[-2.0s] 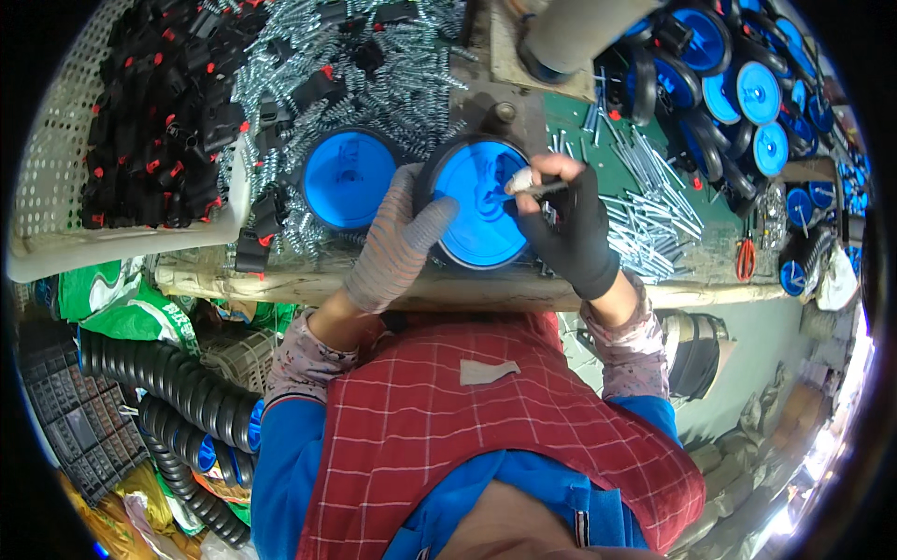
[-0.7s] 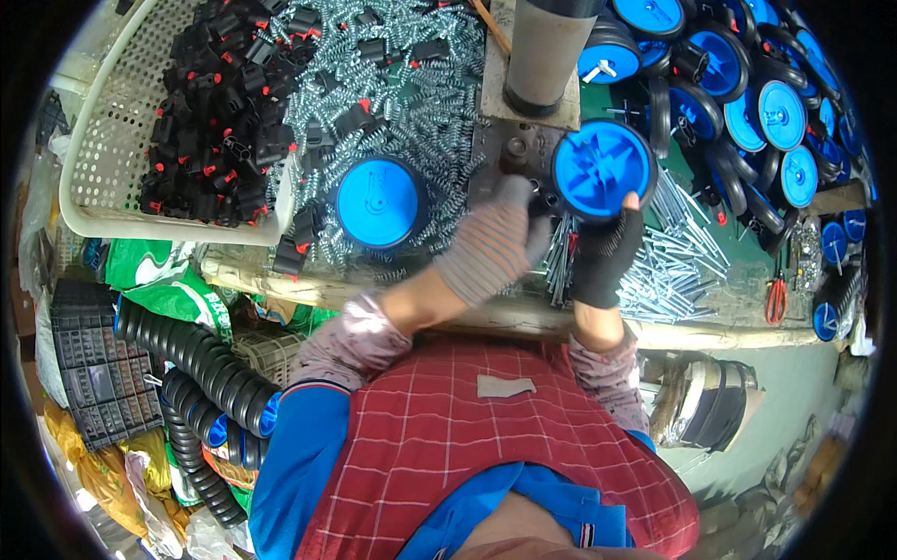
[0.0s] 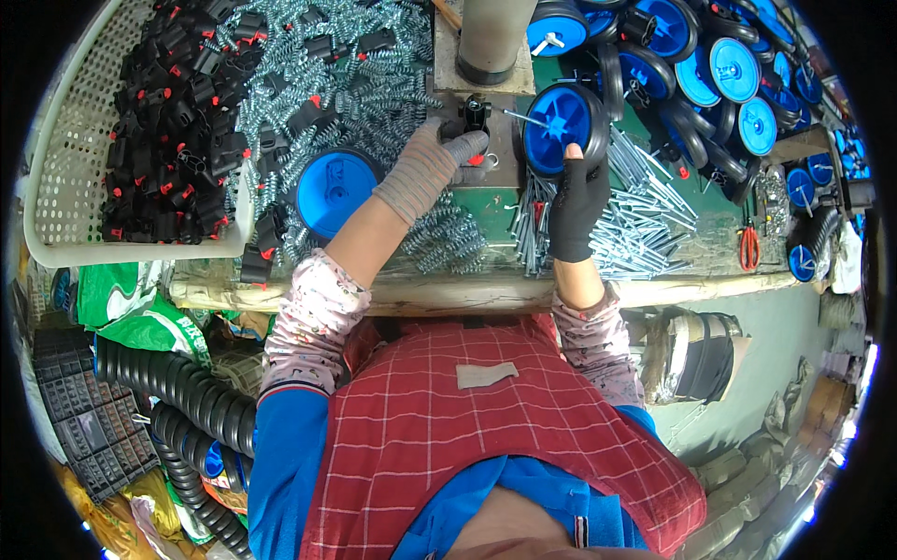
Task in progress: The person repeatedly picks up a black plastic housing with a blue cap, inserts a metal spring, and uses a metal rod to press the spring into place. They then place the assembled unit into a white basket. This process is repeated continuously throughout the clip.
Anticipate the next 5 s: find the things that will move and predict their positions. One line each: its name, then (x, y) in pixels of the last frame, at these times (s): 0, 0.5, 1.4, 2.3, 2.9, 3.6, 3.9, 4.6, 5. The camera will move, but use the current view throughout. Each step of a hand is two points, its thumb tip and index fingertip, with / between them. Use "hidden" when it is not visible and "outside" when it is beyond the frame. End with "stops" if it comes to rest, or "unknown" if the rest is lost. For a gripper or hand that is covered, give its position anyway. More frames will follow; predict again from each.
blue wheel with black tire: (563, 129) (531, 121) (743, 202) stops
blue wheel with black tire: (338, 195) (338, 195) (338, 195) (434, 214) (438, 234) (538, 187) (582, 185) (555, 126) (524, 121)
metal axle rod: (524, 119) (453, 114) hidden hidden hidden hidden hidden hidden hidden
metal axle rod: hidden hidden hidden (598, 203) (465, 226) (507, 219) (560, 202) (514, 118) (518, 117)
black plastic housing with red tab: hidden hidden hidden hidden (263, 231) (273, 221) (258, 194) (464, 124) (470, 126)
left hand: (483, 135)/(480, 131) (491, 147)/(477, 136) (310, 258)/(287, 240) (401, 209)/(396, 192) (410, 230)/(412, 213) (290, 230)/(258, 211) (289, 204)/(269, 189) (471, 128)/(461, 125) (490, 130)/(478, 123)
right hand: (574, 145)/(582, 133) (503, 144)/(549, 105) (595, 162)/(589, 147) (587, 205)/(588, 189) (499, 233)/(483, 218) (548, 219)/(563, 188) (608, 202)/(604, 180) (548, 142)/(573, 123) (530, 143)/(551, 113)

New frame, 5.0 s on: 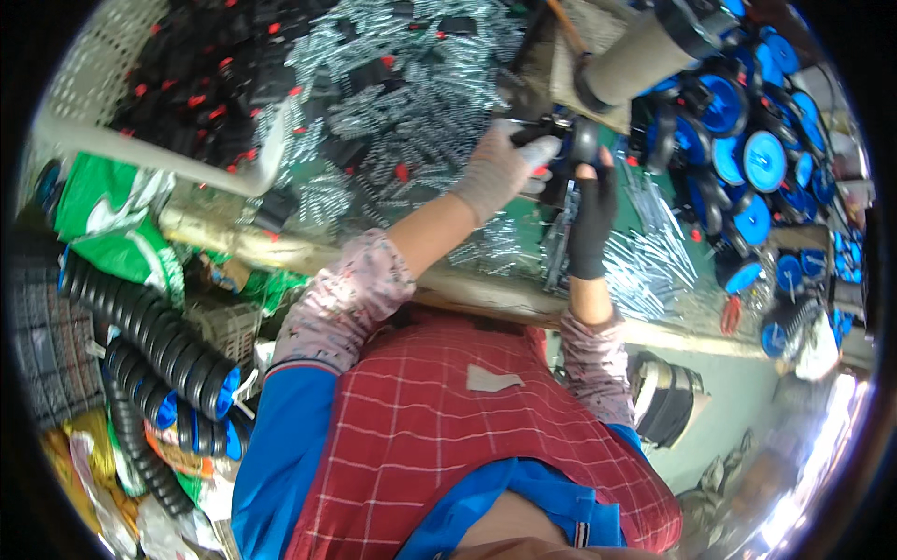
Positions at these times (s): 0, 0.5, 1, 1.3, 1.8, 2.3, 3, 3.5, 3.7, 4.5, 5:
blue wheel with black tire: (580, 147) (561, 116) (616, 158) (603, 156) (580, 149) (738, 133) hidden hidden hidden hidden hidden
metal axle rod: (577, 142) (581, 143) (585, 144) (573, 140) (530, 117) hidden hidden hidden hidden hidden hidden
black plastic housing with red tab: (272, 213) (272, 213) (272, 213) (272, 213) (272, 213) (272, 213) (292, 214) (287, 211) (277, 208) (399, 271) (404, 254)
black plastic housing with red tab: hidden hidden hidden hidden hidden (353, 151) (353, 151) (353, 151) (337, 155) (423, 298) (413, 277)
left hand: (555, 146)/(539, 136) (550, 143)/(530, 133) (546, 141)/(529, 137) (544, 141)/(532, 140) (548, 140)/(539, 140) (454, 242)/(444, 211) (295, 226)/(272, 209) (290, 217)/(271, 199) (280, 216)/(263, 201) (423, 308)/(400, 275) (425, 287)/(407, 261)
right hand: (581, 169)/(602, 147) (571, 132)/(580, 122) (624, 172)/(623, 170) (596, 169)/(609, 163) (551, 163)/(599, 142) (732, 161)/(721, 150) (358, 152)/(335, 157) (359, 134)/(328, 134) (336, 148)/(304, 143) (422, 312)/(424, 272) (514, 278)/(515, 265)

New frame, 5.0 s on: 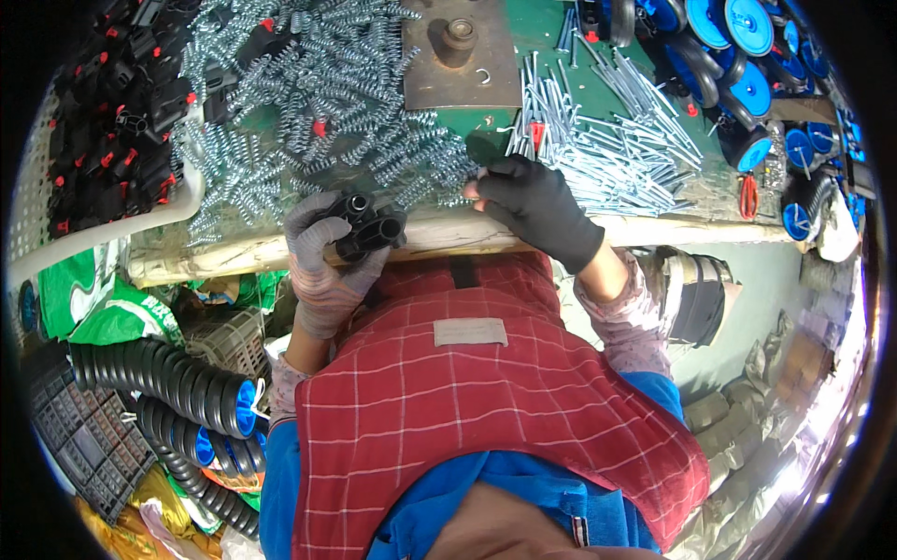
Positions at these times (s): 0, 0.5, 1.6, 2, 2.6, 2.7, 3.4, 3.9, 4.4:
black plastic housing with red tab: (345, 218) (380, 199) (415, 189) (365, 208) (478, 180) (497, 182) (485, 178) stops
black plastic housing with red tab: (371, 237) (411, 216) (435, 213) (388, 230) (481, 203) (497, 204) stops
black plastic housing with red tab: hidden hidden hidden hidden hidden (247, 51) (248, 37) (240, 21) (464, 123)
metal coil spring: hidden hidden hidden (491, 127) (528, 65) (516, 89) (503, 129) (507, 110) (499, 109)
left hand: (385, 243)/(347, 226) (404, 231)/(388, 201) (437, 230)/(421, 198) (398, 236)/(366, 220) (481, 227)/(464, 193) (495, 227)/(481, 191) (257, 37)/(242, 24) (244, 36)/(233, 14) (467, 165)/(473, 145)
right hand: (486, 204)/(482, 189) (474, 207)/(465, 185) (469, 226)/(464, 203) (487, 138)/(484, 132) (530, 78)/(517, 73) (521, 99)/(509, 96) (502, 139)/(494, 123) (519, 116)/(512, 100) (518, 111)/(515, 100)

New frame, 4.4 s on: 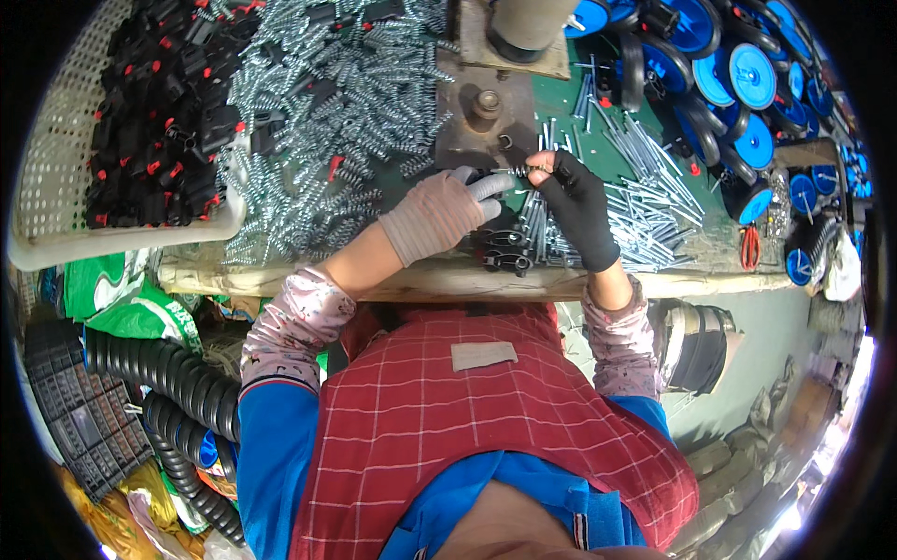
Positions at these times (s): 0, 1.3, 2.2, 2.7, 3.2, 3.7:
black plastic housing with red tab: hidden (216, 117) (365, 202) (377, 245) (440, 169) (454, 175)
black plastic housing with red tab: hidden (392, 14) (407, 209) (468, 205) (482, 206) (482, 206)
metal coil spring: hidden hidden hidden hidden (496, 154) (491, 238)
left hand: (485, 220)/(491, 204) (233, 114)/(205, 112) (351, 185)/(354, 158) (403, 263)/(369, 210) (455, 196)/(428, 153) (485, 253)/(484, 219)
right hand: (532, 175)/(530, 164) (397, 15)/(400, 4) (416, 223)/(384, 182) (469, 192)/(441, 181) (504, 167)/(504, 149) (502, 244)/(496, 235)

